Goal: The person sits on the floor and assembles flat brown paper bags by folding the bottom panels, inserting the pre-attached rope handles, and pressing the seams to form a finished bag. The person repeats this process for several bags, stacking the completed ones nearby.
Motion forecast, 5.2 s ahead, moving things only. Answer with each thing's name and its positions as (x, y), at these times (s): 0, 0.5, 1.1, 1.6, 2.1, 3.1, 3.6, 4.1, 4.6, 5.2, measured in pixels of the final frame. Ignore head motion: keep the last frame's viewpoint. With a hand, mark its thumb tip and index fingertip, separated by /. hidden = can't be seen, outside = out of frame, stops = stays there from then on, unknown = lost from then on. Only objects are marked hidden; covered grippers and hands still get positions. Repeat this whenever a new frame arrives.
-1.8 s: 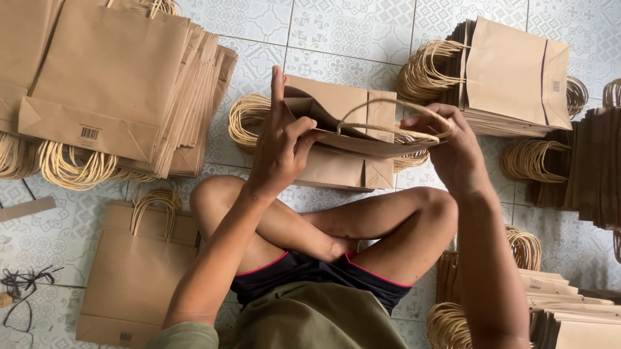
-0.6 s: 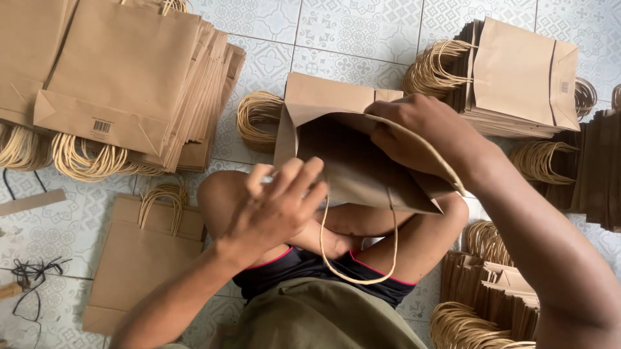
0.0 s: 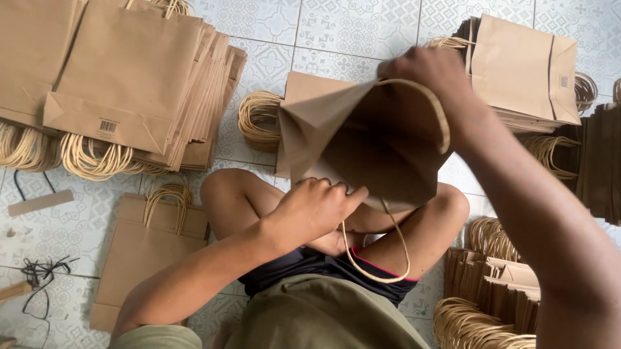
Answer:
brown paper bag with rope handles: (359, 145) (371, 175) (364, 173) (364, 180) (358, 174) (362, 183) (372, 118) (340, 87) (345, 153) (355, 160)
left hand: (332, 228)/(351, 188) (342, 233)/(364, 225) (340, 224)/(340, 225) (335, 212)/(349, 203) (312, 188)/(282, 157) (294, 172)/(300, 147) (304, 135)/(297, 130) (305, 148)/(294, 131) (215, 144)/(252, 130) (237, 126)/(255, 116)
right hand: (390, 92)/(390, 87) (423, 58)/(421, 71) (397, 84)/(389, 83) (382, 132)/(378, 120) (475, 125)/(429, 105) (410, 189)/(427, 153) (384, 146)/(394, 135) (427, 165)/(405, 137) (402, 197)/(404, 179) (407, 169)/(420, 153)

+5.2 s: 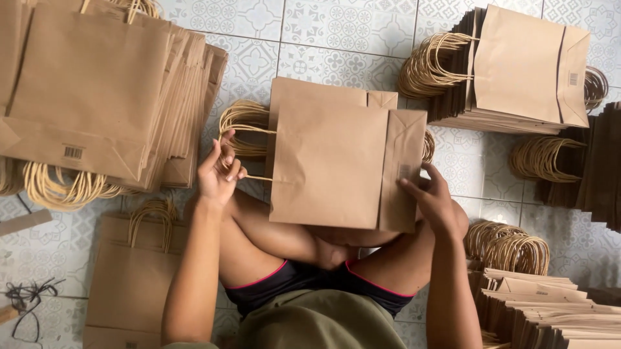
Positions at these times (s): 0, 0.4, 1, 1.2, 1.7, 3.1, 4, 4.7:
brown paper bag with rope handles: (346, 167) (332, 141) (334, 136) (342, 137) stops
brown paper bag with rope handles: (132, 296) (132, 296) (132, 296) (132, 296) (132, 296) outside (378, 166) (387, 168)
left hand: (212, 142)/(232, 129) (253, 126)/(234, 101) (289, 137)/(281, 117) (271, 152)/(260, 130) outside outside (351, 211)/(364, 209) (347, 214)/(354, 211)
right hand: (402, 186)/(416, 165) (389, 144)/(402, 131) (373, 152)/(393, 139) (373, 153)/(390, 138) (136, 309)/(139, 306) (167, 326)/(152, 295) (441, 206)/(445, 184) (366, 229)/(360, 234)

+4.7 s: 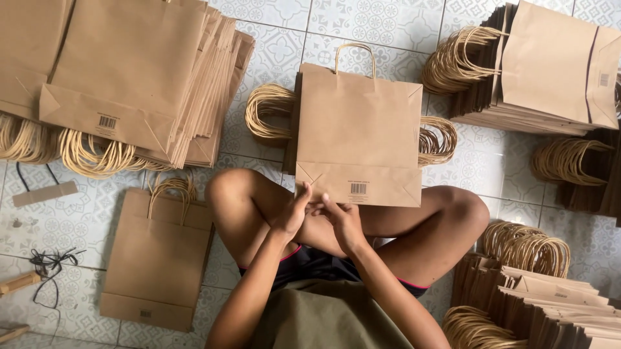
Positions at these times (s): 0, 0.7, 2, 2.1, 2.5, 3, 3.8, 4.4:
brown paper bag with rope handles: (359, 141) (350, 142) (389, 89) (383, 95) (358, 132) (365, 130) (374, 137) (378, 146)
left hand: (310, 180)/(321, 181) (295, 182)/(297, 188) (302, 149)/(280, 117) (303, 150)/(282, 119) (315, 147)/(307, 139) (331, 117)/(326, 90) (332, 153)/(321, 147) (332, 201)/(363, 177)
right hand: (327, 196)/(322, 201) (400, 203)/(388, 217) (484, 96)/(498, 80) (470, 103)/(482, 88) (418, 137)/(422, 125) (415, 142)/(414, 128) (393, 146)/(392, 143) (409, 129)/(432, 138)

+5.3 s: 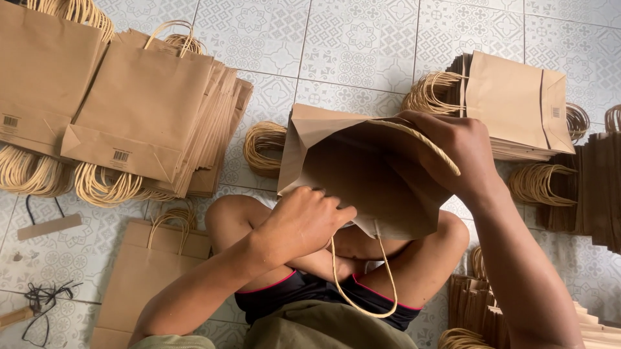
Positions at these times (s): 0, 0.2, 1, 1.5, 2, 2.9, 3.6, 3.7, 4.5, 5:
brown paper bag with rope handles: (364, 176) (362, 175) (363, 184) (364, 181) (372, 180) (373, 151) (380, 110) (376, 104) (334, 184) (328, 213)
left hand: (326, 217)/(339, 214) (323, 217)/(338, 215) (346, 255)/(325, 240) (347, 249)/(324, 243) (314, 208)/(328, 206) (329, 163)/(312, 124) (323, 146)/(317, 130) (319, 139)/(312, 121) (186, 156)/(243, 120) (201, 158)/(222, 153)
right hand: (416, 136)/(401, 121) (410, 140)/(397, 117) (408, 133)/(399, 104) (413, 129)/(405, 106) (418, 153)/(399, 127) (414, 181)/(428, 163) (411, 158)/(439, 144) (411, 163)/(448, 145) (398, 220)/(403, 207) (382, 245)/(403, 206)

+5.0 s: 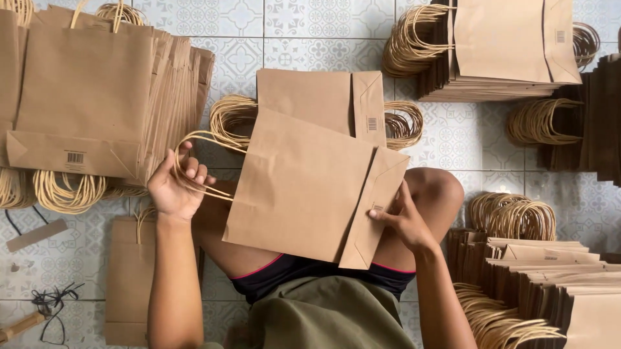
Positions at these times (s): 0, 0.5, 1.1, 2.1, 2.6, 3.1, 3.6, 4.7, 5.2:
brown paper bag with rope handles: (312, 189) (337, 151) (322, 132) (322, 123) (323, 123) (321, 126) (322, 132) (272, 206) (272, 206)
brown paper bag with rope handles: (131, 291) (131, 291) (131, 291) (131, 291) (131, 291) (131, 291) (131, 291) (131, 291) (164, 337)
left hand: (164, 149)/(186, 140) (213, 140)/(226, 134) (246, 119)/(242, 114) (273, 114)/(257, 118) (269, 162)/(276, 146) (289, 153)/(285, 144) (367, 112)/(373, 94) outside outside
right hand: (374, 215)/(395, 170) (384, 155)/(409, 128) (373, 127)/(386, 111) (358, 128)/(381, 111) (361, 130)/(375, 110) (363, 131)/(379, 113) (369, 147)/(368, 133) (160, 315)/(161, 313) (189, 315)/(192, 291)

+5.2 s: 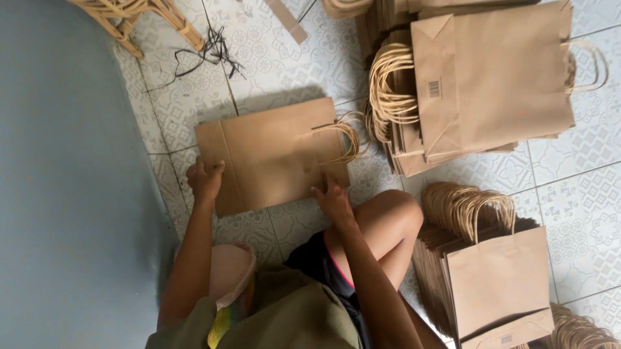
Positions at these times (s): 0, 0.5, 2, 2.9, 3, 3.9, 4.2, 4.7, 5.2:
brown paper bag with rope handles: (267, 158) (258, 175) (531, 326) (541, 324) (540, 322) (532, 309) (525, 304) (535, 319) outside
left hand: (223, 162)/(209, 161) (217, 172)/(196, 165) (544, 339)/(535, 347) (526, 332)/(518, 327) (499, 310)/(496, 310) (507, 291)/(508, 293) (531, 292)/(520, 273) (533, 335)/(569, 313) outside
right hand: (312, 188)/(327, 174) (317, 196)/(323, 190) outside outside outside outside outside outside outside

